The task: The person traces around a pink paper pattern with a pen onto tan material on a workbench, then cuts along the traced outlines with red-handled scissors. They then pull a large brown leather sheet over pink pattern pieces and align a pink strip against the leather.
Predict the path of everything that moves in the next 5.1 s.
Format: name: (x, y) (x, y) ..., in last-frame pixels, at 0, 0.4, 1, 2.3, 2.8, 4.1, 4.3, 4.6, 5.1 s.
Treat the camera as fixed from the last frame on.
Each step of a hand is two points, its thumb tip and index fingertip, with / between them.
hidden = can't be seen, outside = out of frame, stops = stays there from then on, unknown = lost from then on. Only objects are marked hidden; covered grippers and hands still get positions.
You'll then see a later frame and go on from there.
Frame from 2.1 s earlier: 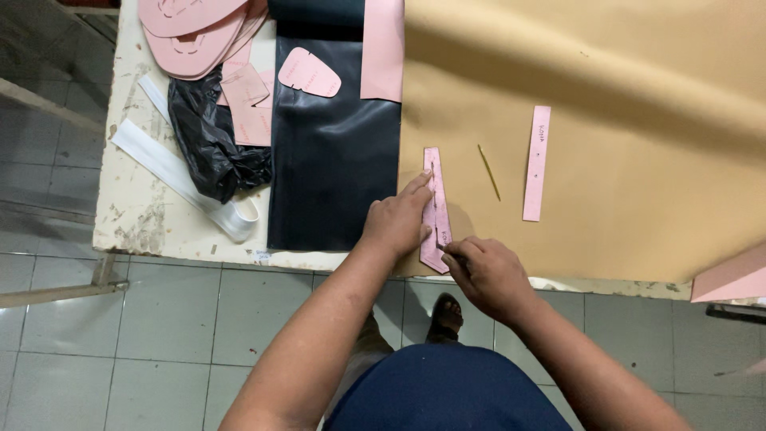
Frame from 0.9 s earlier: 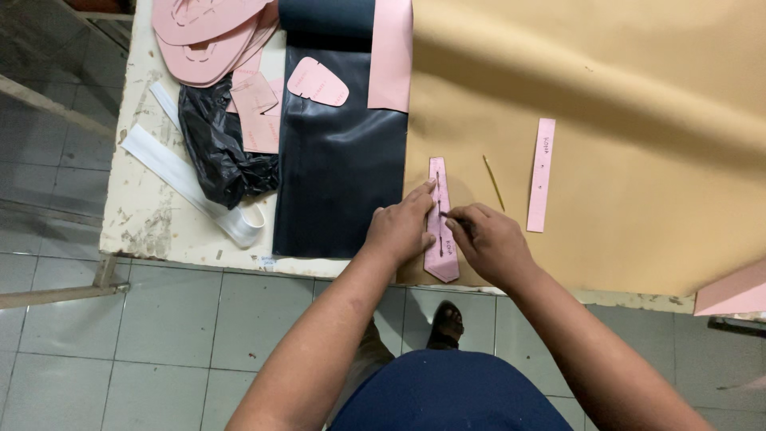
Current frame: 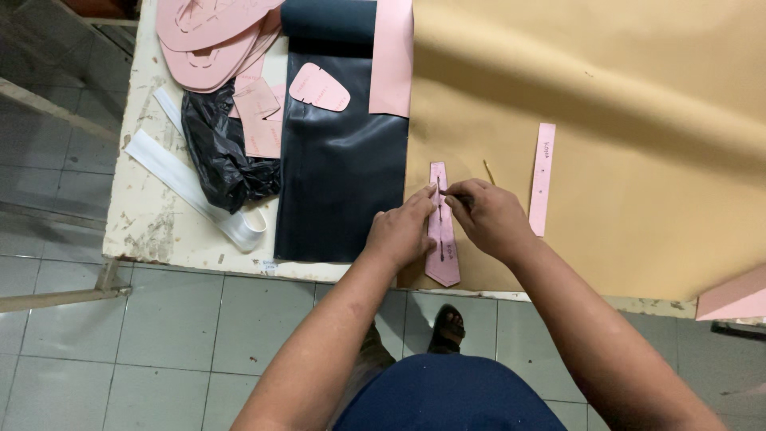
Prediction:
pink tie-shaped paper pattern: (440, 225) (441, 224) (477, 214) (464, 223) stops
black pen: (455, 195) (469, 204) (516, 211) (493, 228) (490, 231) (489, 228) (489, 229) (501, 206) (484, 159)
left hand: (432, 244)/(432, 209) (432, 244)/(429, 194) (429, 249)/(428, 195) (455, 252)/(447, 206) (455, 251)/(448, 205) (456, 256)/(460, 224) (455, 257)/(459, 225) (458, 255)/(459, 222) (459, 231)/(469, 203)
right hand: (447, 200)/(450, 194) (461, 214)/(457, 215) (491, 220)/(487, 214) (475, 236)/(480, 219) (476, 241)/(479, 217) (476, 235)/(479, 211) (475, 237)/(477, 212) (487, 216)/(496, 199) (473, 156)/(475, 159)

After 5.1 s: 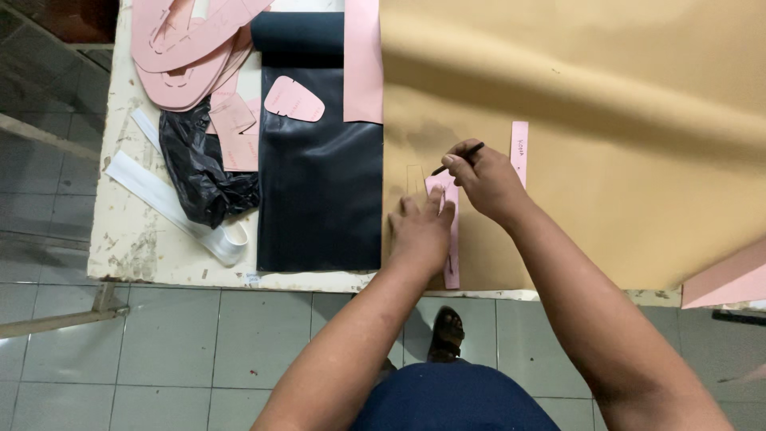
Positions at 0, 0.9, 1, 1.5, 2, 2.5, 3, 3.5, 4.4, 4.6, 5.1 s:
pink tie-shaped paper pattern: (450, 226) (449, 226) (449, 226) (450, 225) (447, 225) (448, 225) (448, 225) (445, 225) (445, 203) (443, 220) (447, 225)
black pen: (458, 159) (457, 151) (463, 149) (482, 157) (486, 247) (490, 298) (468, 305) (473, 236) (447, 217) (438, 180) (468, 185)
left hand: (441, 232)/(449, 203) (438, 245)/(449, 204) (439, 247)/(449, 204) (437, 247)/(449, 203) (443, 264)/(450, 203) (442, 262)/(450, 202) (438, 259)/(442, 209) (438, 247)/(437, 206) (453, 277)/(455, 269) (451, 250)/(441, 229) (446, 252)/(442, 228)
right hand: (447, 157)/(450, 159) (446, 150)/(451, 151) (451, 149)/(459, 151) (472, 156)/(477, 155) (477, 247)/(480, 242) (479, 300)/(482, 295) (457, 310)/(459, 300) (467, 243)/(471, 230) (434, 222)/(447, 227) (427, 187)/(435, 188) (460, 181)/(467, 180)

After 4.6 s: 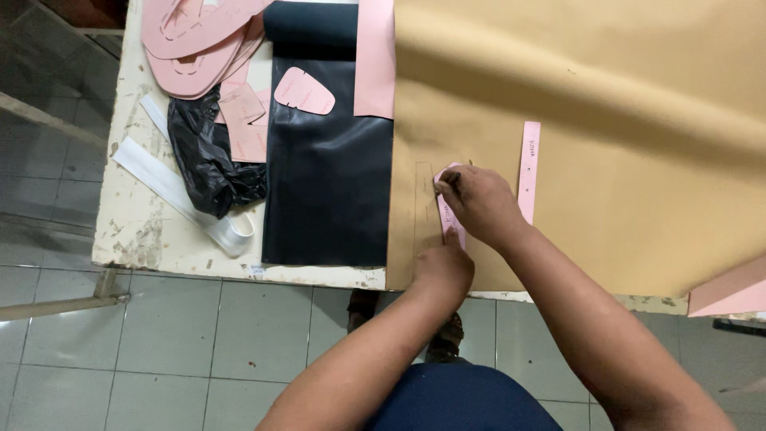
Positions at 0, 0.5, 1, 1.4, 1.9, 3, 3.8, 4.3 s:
pink tie-shaped paper pattern: (450, 219) (455, 224) (454, 224) (453, 224) (454, 224) (423, 200) (490, 225) (477, 227)
black pen: (449, 178) (479, 184) (473, 207) (481, 223) (471, 247) (552, 204) (528, 232) (502, 242)
pink rectangular paper strip: (528, 177) (528, 177) (528, 177) (528, 177) (528, 177) (561, 182) (571, 188) (571, 188)
thin gold pen refill: (472, 164) (472, 164) (472, 164) (472, 164) (472, 164) (569, 182) (552, 194) (552, 194)
left hand: (457, 250)/(447, 228) (453, 251)/(450, 227) (452, 255)/(444, 234) (451, 261)/(444, 236) (452, 257)/(444, 235) (408, 240)/(396, 222) (456, 235)/(458, 199) (461, 253)/(463, 207)
right hand: (438, 185)/(445, 187) (470, 180)/(477, 179) (462, 211)/(465, 203) (473, 222)/(476, 220) (463, 251)/(469, 245) (549, 205)/(562, 188) (500, 240)/(500, 240) (486, 245)/(494, 233)

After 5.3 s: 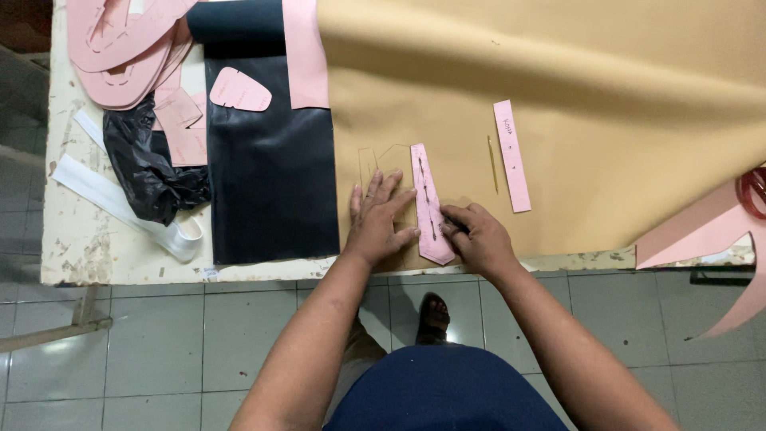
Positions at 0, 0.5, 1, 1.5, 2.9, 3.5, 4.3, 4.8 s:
black pen: (455, 220) (455, 221) (456, 221) (455, 222) (461, 187) (417, 219) (423, 130) (436, 130)
left hand: (416, 235)/(414, 192) (418, 235)/(415, 193) (419, 237)/(414, 193) (417, 236)/(413, 194) (451, 253)/(439, 233) (453, 282)/(456, 266) (432, 233)/(430, 188) (423, 227)/(430, 188)
right hand: (444, 227)/(444, 209) (445, 227)/(444, 210) (446, 229)/(444, 210) (444, 230)/(443, 210) (453, 198)/(453, 187) (407, 230)/(418, 228) (412, 134)/(417, 134) (426, 130)/(433, 129)

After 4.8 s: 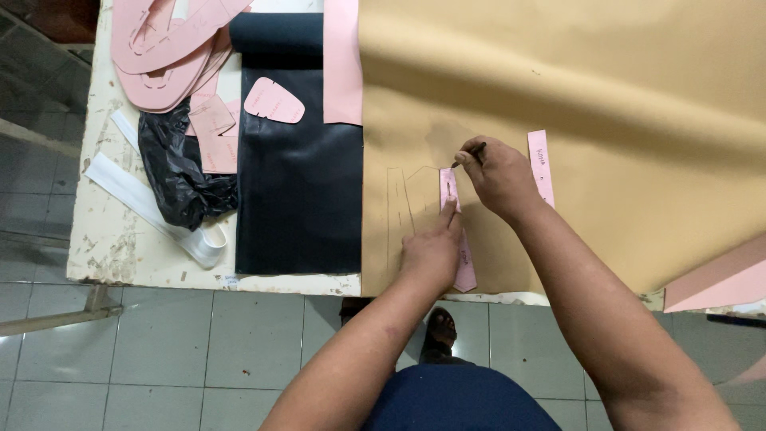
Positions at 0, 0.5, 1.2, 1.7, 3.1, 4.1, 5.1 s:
black pen: (469, 156) (490, 228) (504, 298) (485, 304) (466, 237) (466, 229) (501, 187)
left hand: (446, 251)/(456, 212) (445, 259)/(448, 226) (447, 265)/(449, 222) (446, 266)/(449, 226) (443, 259)/(439, 230) (442, 262)/(439, 234) (445, 261)/(449, 222)
right hand: (460, 155)/(465, 155) (481, 230)/(487, 224) (495, 298)/(499, 293) (476, 309)/(480, 302) (456, 242)/(464, 237) (458, 237)/(462, 231) (487, 189)/(485, 179)

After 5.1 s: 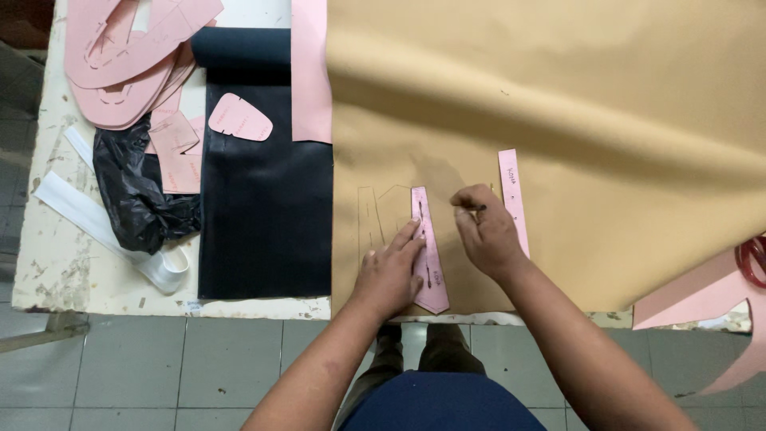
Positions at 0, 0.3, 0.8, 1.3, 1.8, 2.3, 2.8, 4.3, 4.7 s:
pink tie-shaped paper pattern: (427, 251) (424, 245) (472, 244) (452, 247) stops
black pen: (472, 206) (501, 219) (513, 229) (478, 239) (475, 246) stops
pink rectangular paper strip: (513, 205) (514, 199) (539, 202) (538, 208) stops
thin gold pen refill: hidden hidden (506, 205) (488, 212) stops
left hand: (419, 279)/(423, 239) (446, 282)/(414, 227) (419, 254)/(423, 247) (440, 263)/(433, 225) (439, 270)/(434, 230) (439, 271)/(432, 231) outside (421, 334)/(412, 304) (427, 323)/(419, 288)
right hand: (458, 208)/(455, 198) (496, 225)/(498, 203) (507, 221)/(510, 210) (459, 255)/(471, 251) (461, 256)/(466, 249) (460, 262)/(462, 238) stops

